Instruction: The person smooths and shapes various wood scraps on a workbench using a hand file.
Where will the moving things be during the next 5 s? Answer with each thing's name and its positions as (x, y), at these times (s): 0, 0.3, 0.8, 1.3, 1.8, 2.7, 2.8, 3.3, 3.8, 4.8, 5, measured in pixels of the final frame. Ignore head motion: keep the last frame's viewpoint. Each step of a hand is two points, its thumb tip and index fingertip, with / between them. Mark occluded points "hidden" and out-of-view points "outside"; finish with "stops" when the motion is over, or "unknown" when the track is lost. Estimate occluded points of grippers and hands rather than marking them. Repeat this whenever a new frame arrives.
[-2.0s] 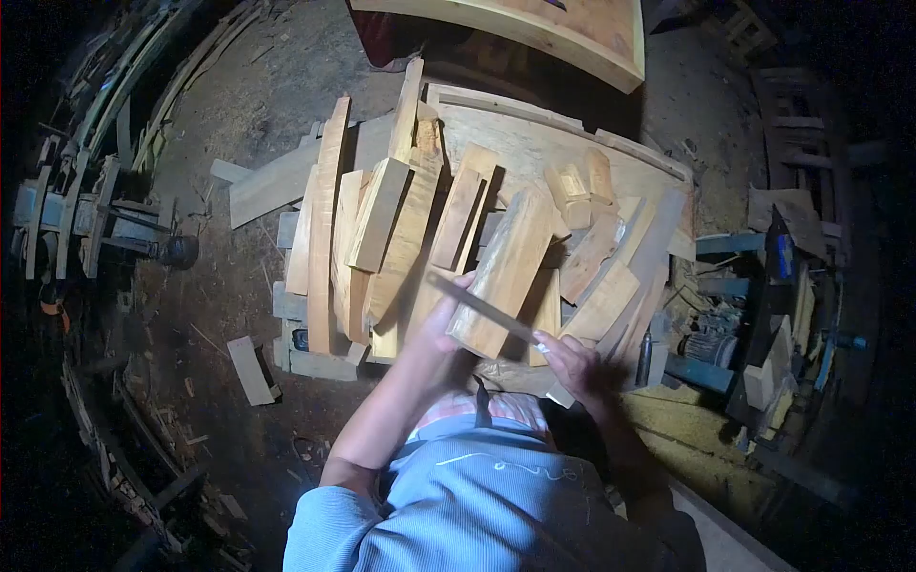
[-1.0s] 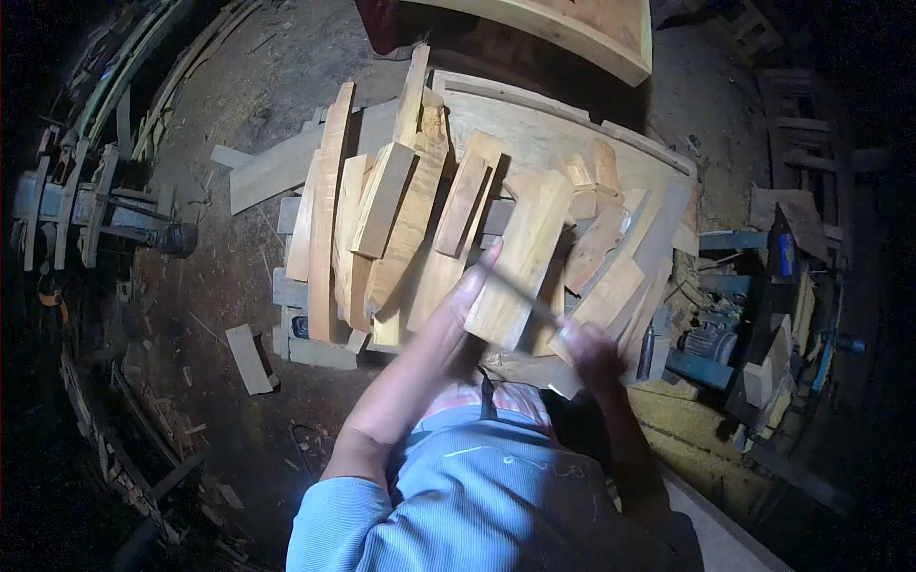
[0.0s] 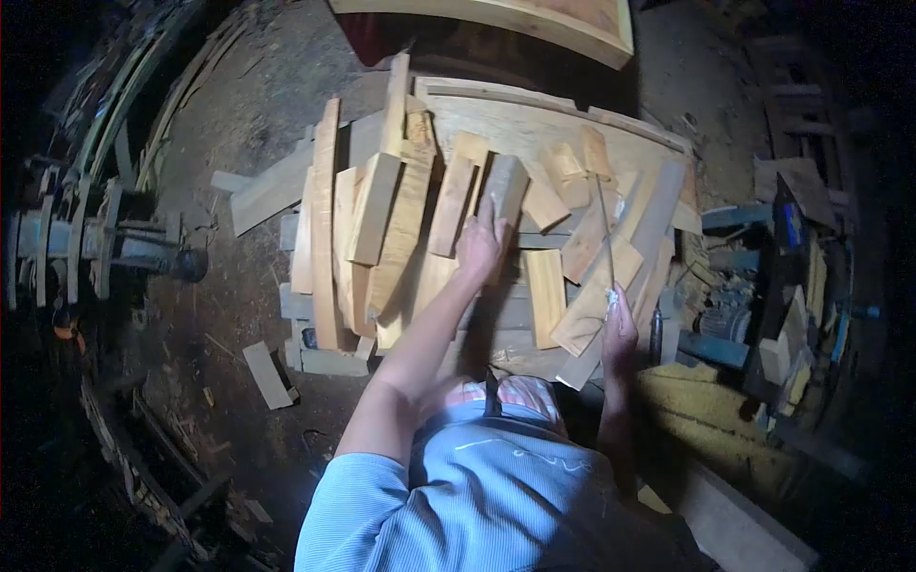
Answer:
metal hand file: (605, 236) (625, 251) (606, 253) (500, 299) (543, 244) (521, 239) (490, 279) (481, 305) (538, 256) (497, 277) (506, 268)
wood block with gray weathered side: (498, 212) (530, 215) (510, 203) stops
short pale yellow wood block: (545, 297) (545, 297) (545, 297) (497, 246) (497, 279) (490, 268) (489, 266) (481, 256) (490, 265) (478, 252) (481, 264)
left hand: (503, 223)/(487, 198) (526, 237)/(521, 211) (546, 284)/(530, 278) (474, 217)/(486, 234) (482, 249)/(507, 263) (460, 234)/(498, 243) (457, 235)/(494, 242) (463, 223)/(494, 233) (474, 234)/(499, 245) (446, 217)/(485, 231) (456, 231)/(497, 246)
right hand: (617, 305)/(618, 286) (629, 319)/(631, 302) (612, 323)/(613, 306) (555, 351)/(552, 327) (574, 306)/(572, 286) (574, 307)/(569, 285) (561, 323)/(553, 304) (554, 346)/(548, 318) (571, 304)/(567, 282) (564, 324)/(555, 305) (563, 316)/(555, 296)

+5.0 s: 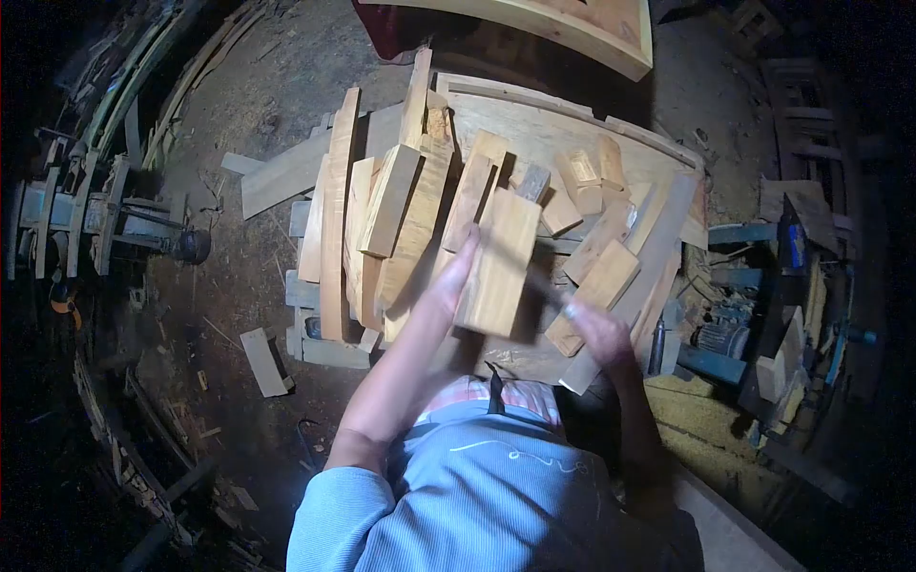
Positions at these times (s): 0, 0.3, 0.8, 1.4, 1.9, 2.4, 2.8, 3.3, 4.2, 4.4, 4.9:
metal hand file: (521, 269) (607, 240) (653, 259) (633, 272) (574, 265) (565, 252) (505, 290) (502, 297) (507, 330) (506, 319) (596, 226)
short pale yellow wood block: (498, 263) (502, 286) (492, 220) (503, 225) stops
thick tan wood block with knot: (595, 293) (595, 293) (595, 293) (600, 285) (538, 253) (513, 257) (499, 246) (500, 254) (483, 232) (487, 241) (504, 273)
left hand: (475, 228)/(513, 246) (513, 255)/(511, 254) (558, 234)/(550, 195) (596, 300)/(582, 291) (512, 253)/(511, 256) (479, 256)/(532, 272) (469, 246)/(503, 239) (465, 237)/(502, 249) (458, 220)/(491, 224) (464, 222)/(496, 230) (484, 250)/(516, 263)
right hand: (574, 320)/(568, 300) (631, 304)/(630, 288) (654, 331)/(653, 316) (637, 345)/(641, 327) (613, 329)/(618, 305) (603, 322)/(606, 301) (563, 354)/(560, 328) (565, 347)/(562, 323) (572, 378)/(566, 356) (572, 368)/(564, 349) (623, 296)/(621, 276)

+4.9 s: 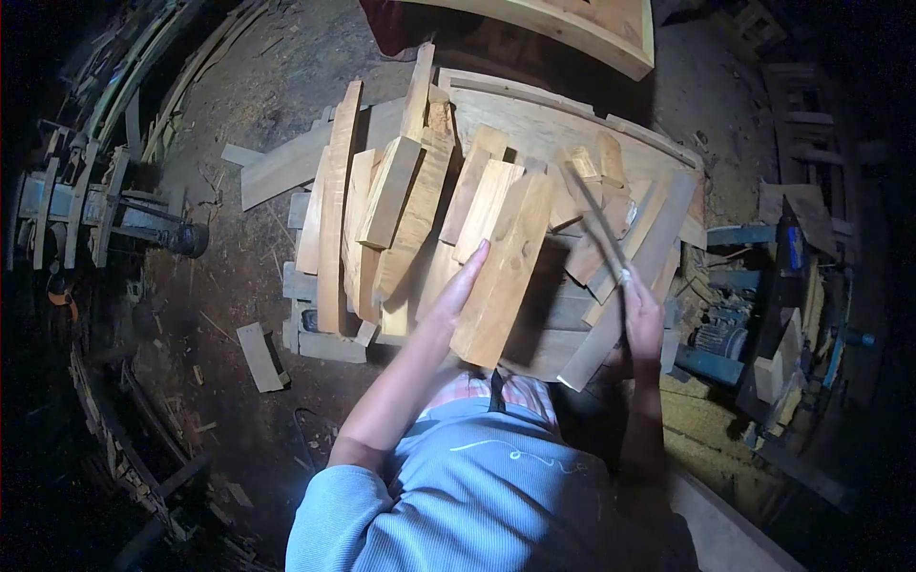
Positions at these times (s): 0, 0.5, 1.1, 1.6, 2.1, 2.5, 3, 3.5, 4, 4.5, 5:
metal hand file: (597, 219) (512, 273) (495, 310) (611, 240) (662, 261) (679, 289) (684, 274) (661, 250) (616, 257) (494, 278) (517, 243)
thick tan wood block with knot: (504, 265) (495, 267) (489, 269) (484, 262) (466, 204) stops
pinkish wood block with rough chipped face: (597, 243) (597, 243) (597, 243) (597, 243) (597, 243) (597, 243) (604, 233) (607, 243) (584, 239) (504, 236) (494, 232)
left hand: (485, 240)/(516, 254) (467, 230)/(514, 240) (465, 226)/(505, 236) (466, 223)/(500, 243) (495, 193)/(452, 174) (578, 228)/(561, 192) (599, 271)/(573, 253) (585, 243)/(598, 258) (578, 250)/(581, 239) (464, 228)/(508, 228) (448, 224)/(487, 224)
right hand: (624, 290)/(622, 269) (565, 338)/(560, 316) (568, 346)/(557, 334) (629, 305)/(634, 287) (659, 328)/(662, 312) (664, 341)/(667, 330) (682, 334)/(683, 320) (665, 313)/(666, 296) (635, 329)/(637, 309) (570, 329)/(559, 308) (567, 313)/(563, 290)

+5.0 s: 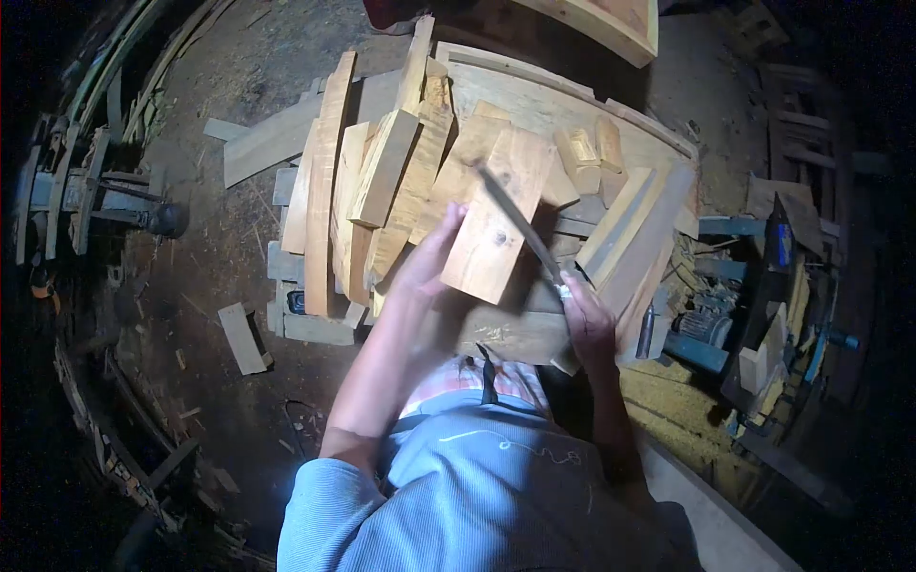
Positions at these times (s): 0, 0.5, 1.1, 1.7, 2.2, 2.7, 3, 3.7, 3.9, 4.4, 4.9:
metal hand file: (521, 226) (498, 267) (581, 182) (537, 248) (628, 210) (526, 286) (516, 294) (555, 281) (549, 283) (607, 273) (637, 275)
pinkish wood block with rough chipped face: (499, 214) (518, 195) (513, 234) (516, 222) (510, 245) (518, 213) (519, 227) (442, 184) (433, 181) (420, 178) (420, 178)
left hand: (453, 204)/(492, 206) (478, 187)/(515, 197) (478, 208)/(528, 214) (503, 190)/(518, 189) (498, 211)/(520, 214) (486, 169)/(540, 185) (501, 181)/(543, 198) (452, 161)/(440, 158) (442, 157)/(427, 139) (598, 256)/(580, 237) (629, 238)/(604, 239)
right hand: (570, 300)/(567, 277) (577, 317)/(569, 295) (626, 261)/(623, 238) (594, 309)/(588, 290) (653, 268)/(653, 250) (607, 325)/(599, 306) (606, 321)/(595, 308) (575, 341)/(578, 321) (573, 344)/(576, 322) (609, 338)/(615, 321) (637, 333)/(642, 318)

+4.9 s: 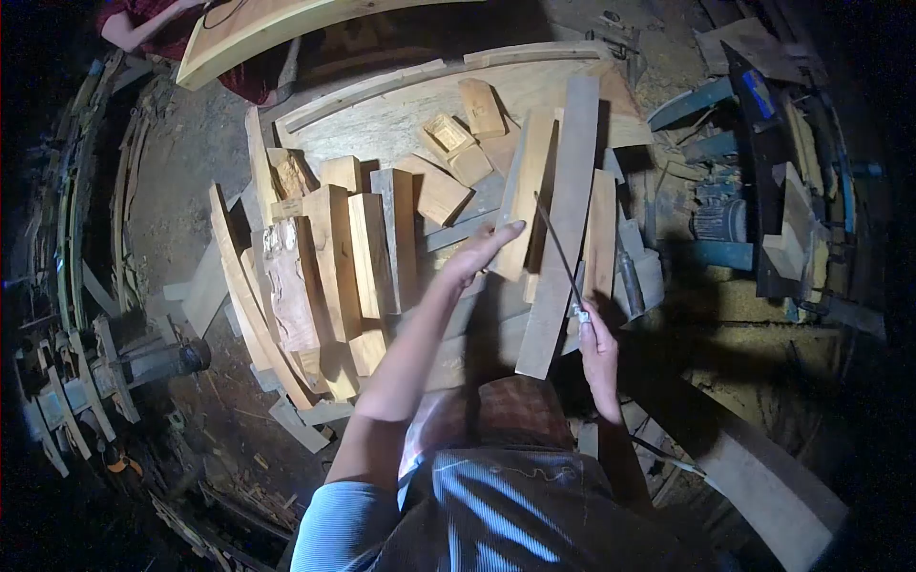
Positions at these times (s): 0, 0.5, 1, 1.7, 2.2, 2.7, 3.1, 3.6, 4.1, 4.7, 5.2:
metal hand file: (560, 253) (501, 295) (445, 351) (472, 294) (489, 279) (501, 205) (453, 350) (474, 283) (483, 177) (438, 270) (470, 287)
long pale wood block with angled ends: (521, 194) (484, 219) (422, 277) (457, 287) (454, 288) (445, 285) (450, 276) (437, 272) (437, 275) (421, 278) (448, 286)
left hand: (520, 222)/(511, 225) (453, 223)/(477, 229) (385, 297)/(418, 290) (421, 304)/(455, 300) (421, 296)/(456, 295) (424, 290)/(455, 293) (421, 280)/(455, 288) (415, 283)/(442, 285) (426, 289)/(449, 285) (391, 281)/(435, 280) (414, 284)/(457, 292)
right hand: (584, 323)/(587, 300) (558, 355)/(555, 328) (528, 373)/(515, 355) (529, 351)/(523, 330) (544, 331)/(537, 310) (557, 265)/(553, 246) (526, 375)/(512, 355) (547, 308)/(537, 289) (538, 239)/(532, 215) (497, 318)/(488, 294) (533, 332)/(519, 310)

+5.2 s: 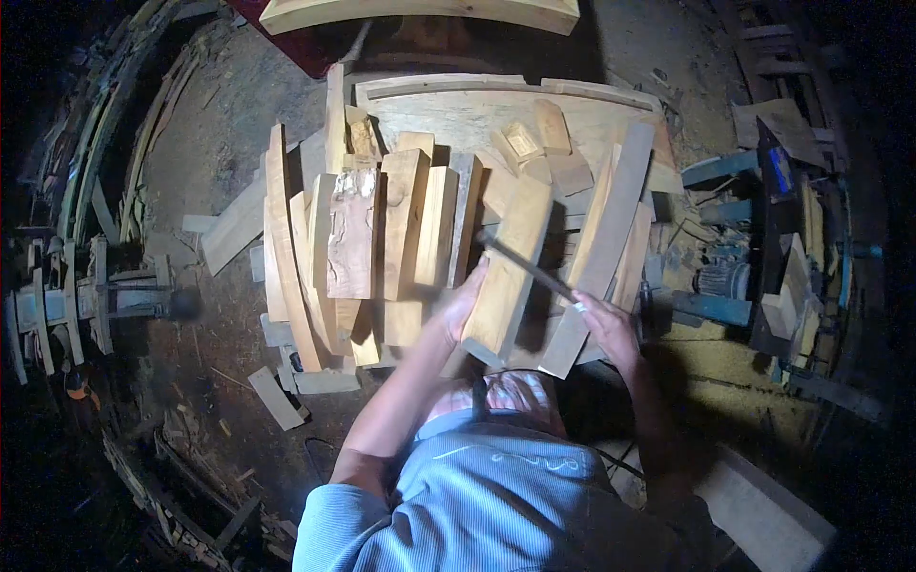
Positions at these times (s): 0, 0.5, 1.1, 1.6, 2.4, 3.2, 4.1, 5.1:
metal hand file: (532, 270) (613, 220) (579, 236) (621, 279) (533, 351) (663, 188) (510, 270) (468, 364)
long pale wood block with angled ends: (508, 267) (499, 301) (392, 198) stops
long thin grayish wood slat: (605, 247) (605, 247) (605, 247) (605, 247) (583, 259) (514, 297) (497, 278) (490, 261)
left hand: (482, 258)/(516, 274) (470, 296)/(490, 306) (404, 225)/(373, 199) (550, 315)/(534, 290) (533, 305)/(532, 320) (439, 365)/(462, 385) (443, 329)/(479, 339) (428, 323)/(447, 316)
right hand: (580, 321)/(573, 298) (629, 281)/(628, 265) (598, 304)/(600, 286) (620, 345)/(624, 329) (599, 382)/(598, 362) (672, 250)/(667, 237) (575, 305)/(570, 282) (552, 372)/(536, 353)

